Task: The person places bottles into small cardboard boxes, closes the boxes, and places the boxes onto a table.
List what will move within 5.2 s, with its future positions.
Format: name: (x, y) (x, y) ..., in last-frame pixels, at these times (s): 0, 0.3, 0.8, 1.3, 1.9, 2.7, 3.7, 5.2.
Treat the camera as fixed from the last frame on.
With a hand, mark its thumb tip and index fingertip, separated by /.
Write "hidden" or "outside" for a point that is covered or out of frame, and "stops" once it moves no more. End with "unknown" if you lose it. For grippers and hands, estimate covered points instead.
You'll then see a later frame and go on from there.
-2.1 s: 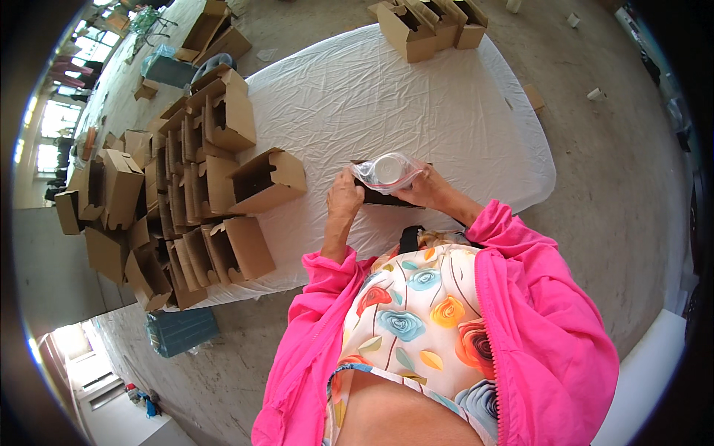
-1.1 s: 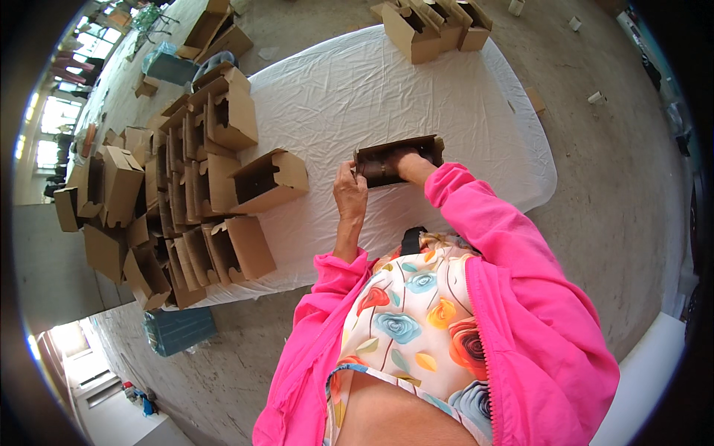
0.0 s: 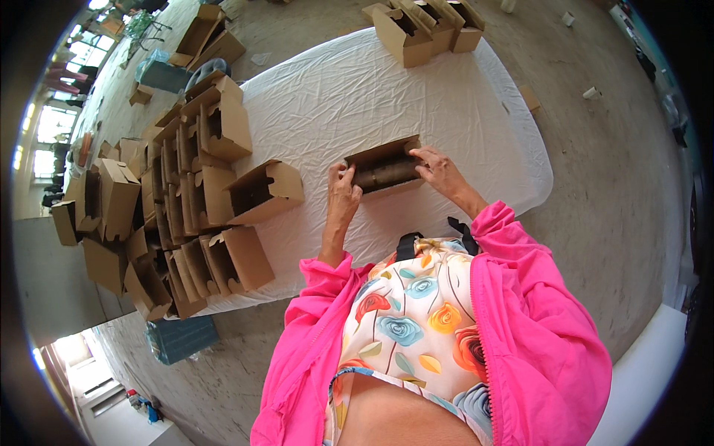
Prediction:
small brown cardboard box: (385, 167) (385, 164) (389, 165) (389, 169) (388, 168) (374, 71) (375, 44) (375, 44)
small brown cardboard box: (266, 192) (266, 192) (266, 192) (266, 192) (266, 192) (266, 192) (266, 192) (364, 186)
white bottle in clear plastic bag: (386, 174) (383, 173) (389, 171) hidden hidden hidden (372, 33) hidden
left hand: (355, 186)/(351, 163) (350, 180)/(349, 155) (367, 176)/(356, 157) (366, 176)/(361, 163) (360, 168)/(343, 157) (344, 62)/(339, 58) (335, 124)/(322, 105) (271, 220)/(264, 210)
right hand: (420, 170)/(413, 152) (408, 172)/(408, 145) (408, 175)/(415, 146) (417, 169)/(416, 150) (416, 171)/(420, 149) (390, 97)/(400, 92) (412, 131)/(417, 121) (400, 168)/(400, 160)

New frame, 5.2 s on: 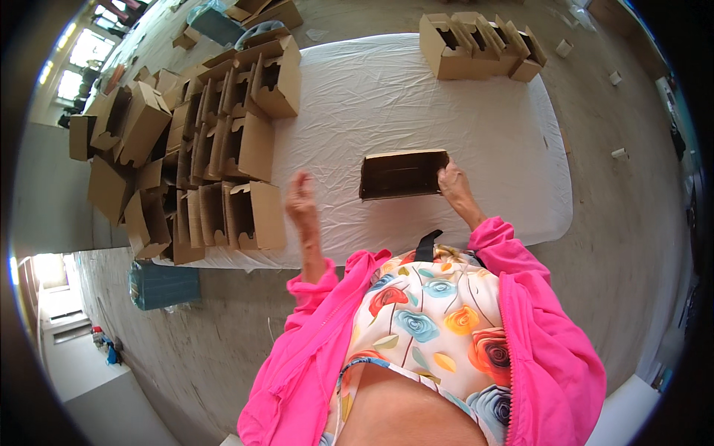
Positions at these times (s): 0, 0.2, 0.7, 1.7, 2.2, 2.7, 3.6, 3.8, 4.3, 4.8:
small brown cardboard box: (404, 175) (408, 177) (415, 177) (404, 161) (404, 161) (404, 161) (404, 168) (413, 168) (420, 169) (420, 164)
small brown cardboard box: (255, 215) (255, 215) (261, 217) (281, 220) (285, 230) (305, 243) (291, 233) stops
white bottle in clear plastic bag: hidden hidden hidden hidden hidden (278, 198) (407, 156) (398, 165) (402, 174) (416, 170)
left hand: (306, 182)/(302, 171) (242, 213)/(239, 206) (270, 212)/(266, 204) (295, 219)/(283, 202) (307, 212)/(300, 198) (266, 189)/(247, 173) (367, 171)/(377, 155) (364, 170)/(373, 148) (370, 169)/(378, 146) (380, 172)/(377, 158)
right hand: (443, 167)/(443, 160) (448, 170)/(449, 166) (455, 171)/(456, 166) (316, 220)/(293, 208) (308, 217)/(305, 199) (320, 189)/(315, 192) (417, 169)/(414, 147) (428, 177)/(420, 165) (421, 179)/(421, 174) (450, 168)/(455, 148)

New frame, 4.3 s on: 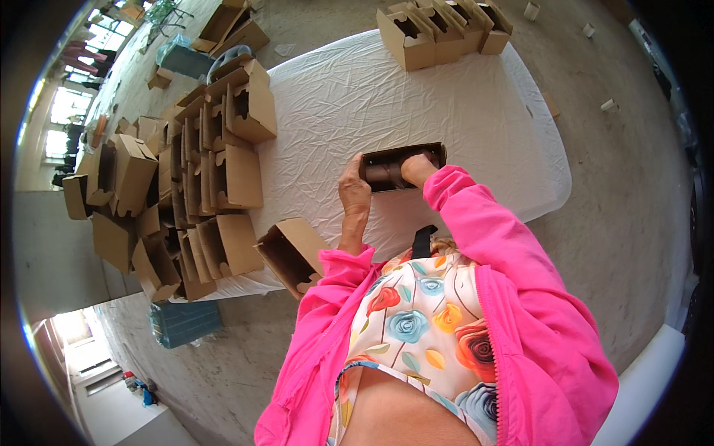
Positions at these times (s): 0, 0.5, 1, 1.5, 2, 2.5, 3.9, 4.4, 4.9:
small brown cardboard box: (403, 167) (401, 163) (401, 162) (399, 165) (461, 120) (510, 58) stops
small brown cardboard box: (291, 255) (291, 255) (291, 255) (291, 255) (291, 255) (291, 255) (288, 261) (309, 228) (328, 207)
white bottle in clear plastic bag: (389, 174) (399, 169) (403, 166) hidden hidden hidden hidden hidden hidden
left hand: (354, 176)/(358, 152) (365, 178)/(359, 164) (384, 172)/(366, 150) (373, 172)/(361, 157) (434, 121)/(422, 108) (494, 61)/(480, 48) (310, 249)/(281, 247) (341, 233)/(343, 222) (229, 243)/(222, 233)
right hand: (409, 175)/(408, 170) (433, 160)/(433, 139) (432, 179)/(438, 142) (427, 169)/(429, 149) (489, 130)/(489, 111) (527, 67)/(530, 55) (427, 169)/(414, 158) (357, 210)/(344, 204) (369, 222)/(360, 210)

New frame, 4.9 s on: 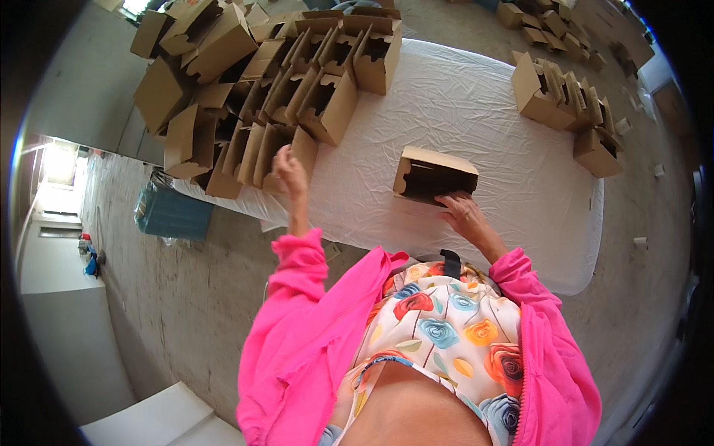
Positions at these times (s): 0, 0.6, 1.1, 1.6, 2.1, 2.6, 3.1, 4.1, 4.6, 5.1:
small brown cardboard box: (436, 178) (447, 171) (448, 136) (448, 136) (448, 136) (440, 157) (474, 196) (484, 199) (480, 202) (504, 202)
small brown cardboard box: (284, 158) (298, 169) (325, 182) (335, 178) (324, 178) stops
white bottle in clear plastic bag: hidden hidden (340, 165) (313, 171) (426, 124) (447, 149) (448, 199) (475, 205) hidden hidden
left hand: (289, 160)/(288, 146) (311, 172)/(307, 167) (346, 169)/(343, 156) (323, 185)/(318, 159) (401, 134)/(391, 106) (407, 150)/(406, 139) (432, 190)/(435, 179) (452, 193)/(453, 175) (447, 197)/(453, 184) (477, 182)/(473, 170)
right hand: (440, 215)/(440, 200) (450, 215)/(450, 205) (382, 185)/(370, 160) (372, 199)/(367, 159) (407, 153)/(419, 130) (455, 168)/(461, 150) (457, 212)/(458, 204) (492, 237)/(506, 216) (498, 221)/(507, 202) (519, 224)/(527, 208)

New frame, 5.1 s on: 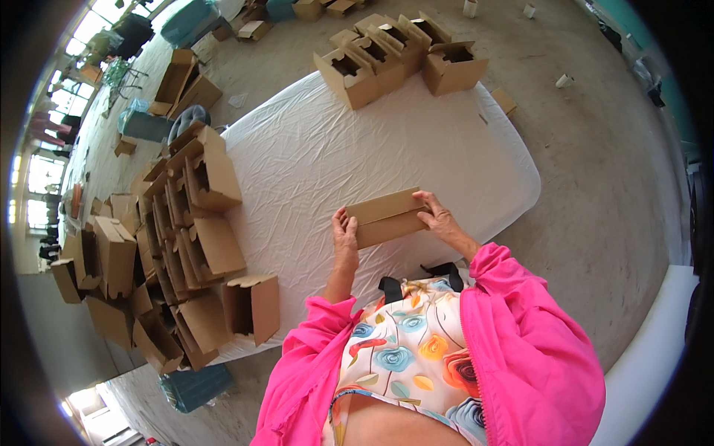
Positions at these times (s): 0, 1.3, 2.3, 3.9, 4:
small brown cardboard box: (386, 217) (461, 91) stops
small brown cardboard box: (251, 308) (251, 308) (290, 258) (350, 229) (350, 229)
small brown cardboard box: (214, 248) (214, 248) (214, 248) (243, 284) (242, 287)
left hand: (353, 218)/(345, 208) (380, 198)/(377, 182) (217, 281)/(213, 273) (263, 271)/(254, 261) (263, 272)/(253, 263)
right hand: (420, 215)/(416, 196) (484, 99)/(490, 80) (319, 257)/(317, 259) (267, 295)/(263, 266) (265, 295)/(262, 267)

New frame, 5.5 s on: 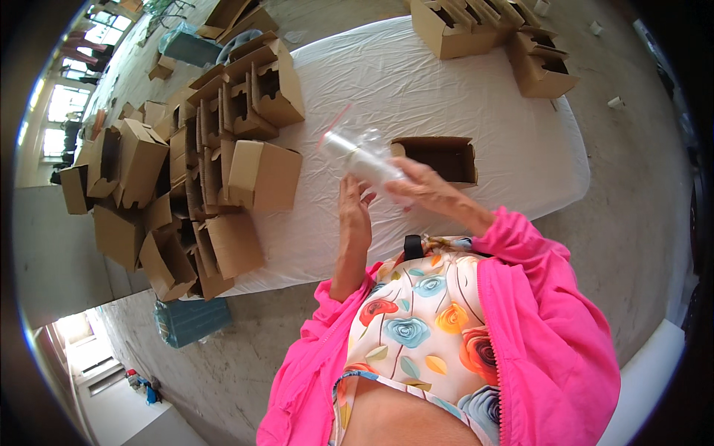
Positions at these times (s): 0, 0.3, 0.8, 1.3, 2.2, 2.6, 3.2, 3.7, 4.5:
small brown cardboard box: (437, 162) (430, 166) (429, 167) (425, 168) (435, 165) (433, 169) (454, 159) (561, 115) (554, 105)
white bottle in clear plastic bag: (365, 159) (452, 155) (425, 174) (426, 177) (435, 168) hidden hidden hidden hidden
left hand: (355, 179)/(356, 169) (410, 169)/(387, 145) (386, 179)/(390, 162) (387, 181)/(384, 167) (408, 189)/(393, 157) (405, 185)/(399, 157) (426, 162)/(418, 150) (547, 121)/(540, 103) (422, 137)/(418, 125)
right hand: (389, 188)/(383, 169) (477, 176)/(476, 149) (451, 172)/(445, 165) (452, 165)/(448, 155) (474, 183)/(481, 139) (472, 178)/(463, 151) (488, 173)/(486, 150) (579, 134)/(580, 117) (576, 118)/(587, 103)

